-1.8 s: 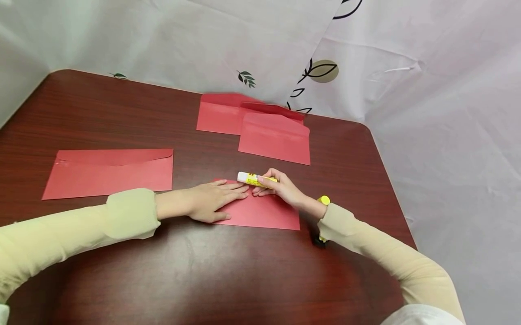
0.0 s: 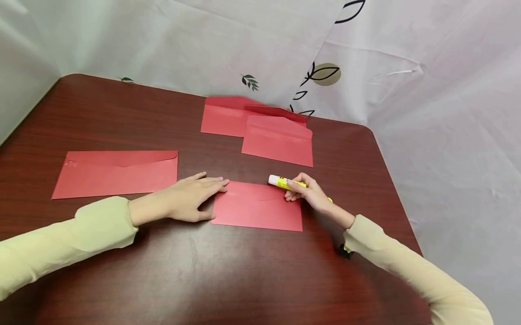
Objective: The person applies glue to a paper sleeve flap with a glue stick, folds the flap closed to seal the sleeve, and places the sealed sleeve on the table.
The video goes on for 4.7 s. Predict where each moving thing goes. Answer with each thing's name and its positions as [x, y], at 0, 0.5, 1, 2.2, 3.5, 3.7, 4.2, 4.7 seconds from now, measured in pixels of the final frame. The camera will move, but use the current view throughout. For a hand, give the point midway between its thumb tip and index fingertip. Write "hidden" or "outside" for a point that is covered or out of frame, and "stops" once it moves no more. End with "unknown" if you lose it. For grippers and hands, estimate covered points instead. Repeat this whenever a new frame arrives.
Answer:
yellow and white glue stick: [287, 184] [272, 183] [264, 182] [305, 172] [314, 185] stops
red paper envelope: [258, 206] [258, 206] [258, 206] [231, 190] [123, 165] [121, 165] [123, 169] [124, 171]
left hand: [218, 203] [227, 207] [225, 199] [191, 170] [61, 143] [57, 143] [69, 147] [160, 126]
right hand: [286, 185] [271, 184] [262, 183] [310, 175] [320, 189] [320, 190] [320, 190] [312, 194]

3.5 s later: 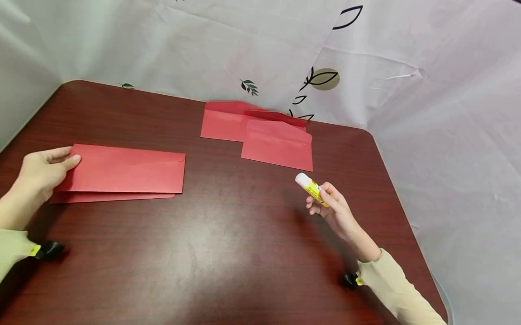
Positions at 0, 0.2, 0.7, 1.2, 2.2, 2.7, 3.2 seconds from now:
yellow and white glue stick: [313, 190] [313, 190] [312, 190] [310, 192] [308, 201] stops
left hand: [62, 148] [58, 148] [69, 152] [159, 131] [247, 129] [249, 131] [246, 128]
right hand: [319, 194] [319, 195] [318, 194] [311, 198] [309, 208] stops

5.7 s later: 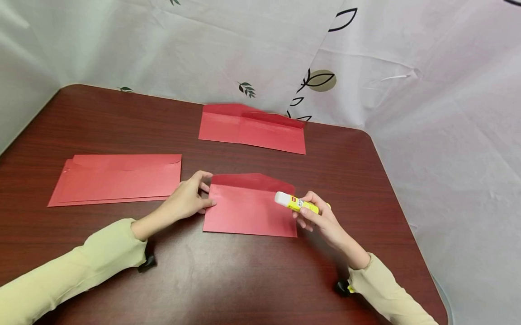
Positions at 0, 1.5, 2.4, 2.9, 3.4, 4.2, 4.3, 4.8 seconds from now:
yellow and white glue stick: [296, 204] [297, 191] [294, 192] [286, 191] [268, 188] [240, 186] [236, 185] [219, 182]
left hand: [208, 190] [234, 245] [233, 248] [233, 248] [232, 249] [231, 249] [230, 249] [233, 245]
right hand: [297, 210] [295, 186] [294, 187] [284, 186] [264, 184] [235, 180] [230, 179] [212, 176]

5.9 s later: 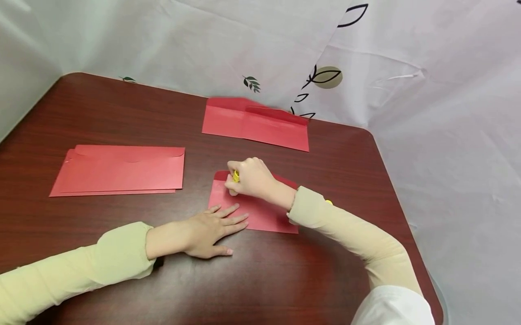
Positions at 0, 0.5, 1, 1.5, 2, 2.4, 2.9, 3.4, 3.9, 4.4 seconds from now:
yellow and white glue stick: [235, 181] [257, 185] [281, 186] [297, 188] [305, 185] [314, 174] [296, 160] [283, 158] [272, 163] [262, 173]
right hand: [228, 180] [252, 183] [276, 184] [294, 185] [303, 181] [313, 168] [295, 159] [281, 158] [269, 162] [259, 173]

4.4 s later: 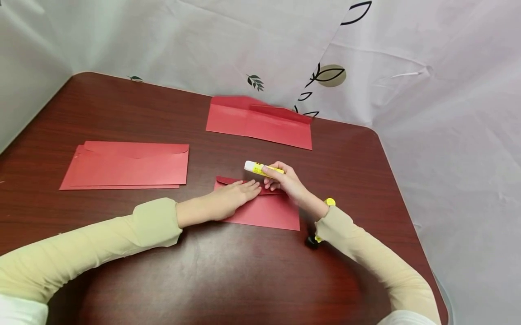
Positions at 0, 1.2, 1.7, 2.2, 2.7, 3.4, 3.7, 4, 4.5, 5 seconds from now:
yellow and white glue stick: [265, 170] [261, 177] [264, 180] [267, 182] [273, 182] [285, 181] [272, 180] [260, 181] [262, 177] [274, 167]
left hand: [248, 196] [253, 212] [243, 210] [232, 206] [222, 205] [220, 204] [221, 205] [221, 205] [219, 194] [217, 197]
right hand: [261, 170] [257, 178] [260, 181] [265, 184] [270, 183] [282, 182] [270, 182] [257, 183] [260, 178] [274, 167]

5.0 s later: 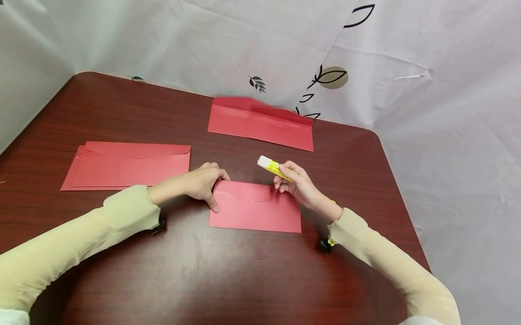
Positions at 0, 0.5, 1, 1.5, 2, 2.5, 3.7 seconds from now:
yellow and white glue stick: [276, 169] [287, 172] [296, 184] [299, 192] [297, 193] [297, 193] [305, 204]
red paper envelope: [256, 206] [251, 193] [209, 164] [157, 153] [152, 159] [148, 163] [148, 163]
left hand: [218, 198] [210, 178] [155, 143] [94, 133] [90, 140] [108, 127] [249, 114]
right hand: [276, 169] [289, 174] [299, 186] [302, 195] [301, 198] [300, 196] [307, 207]

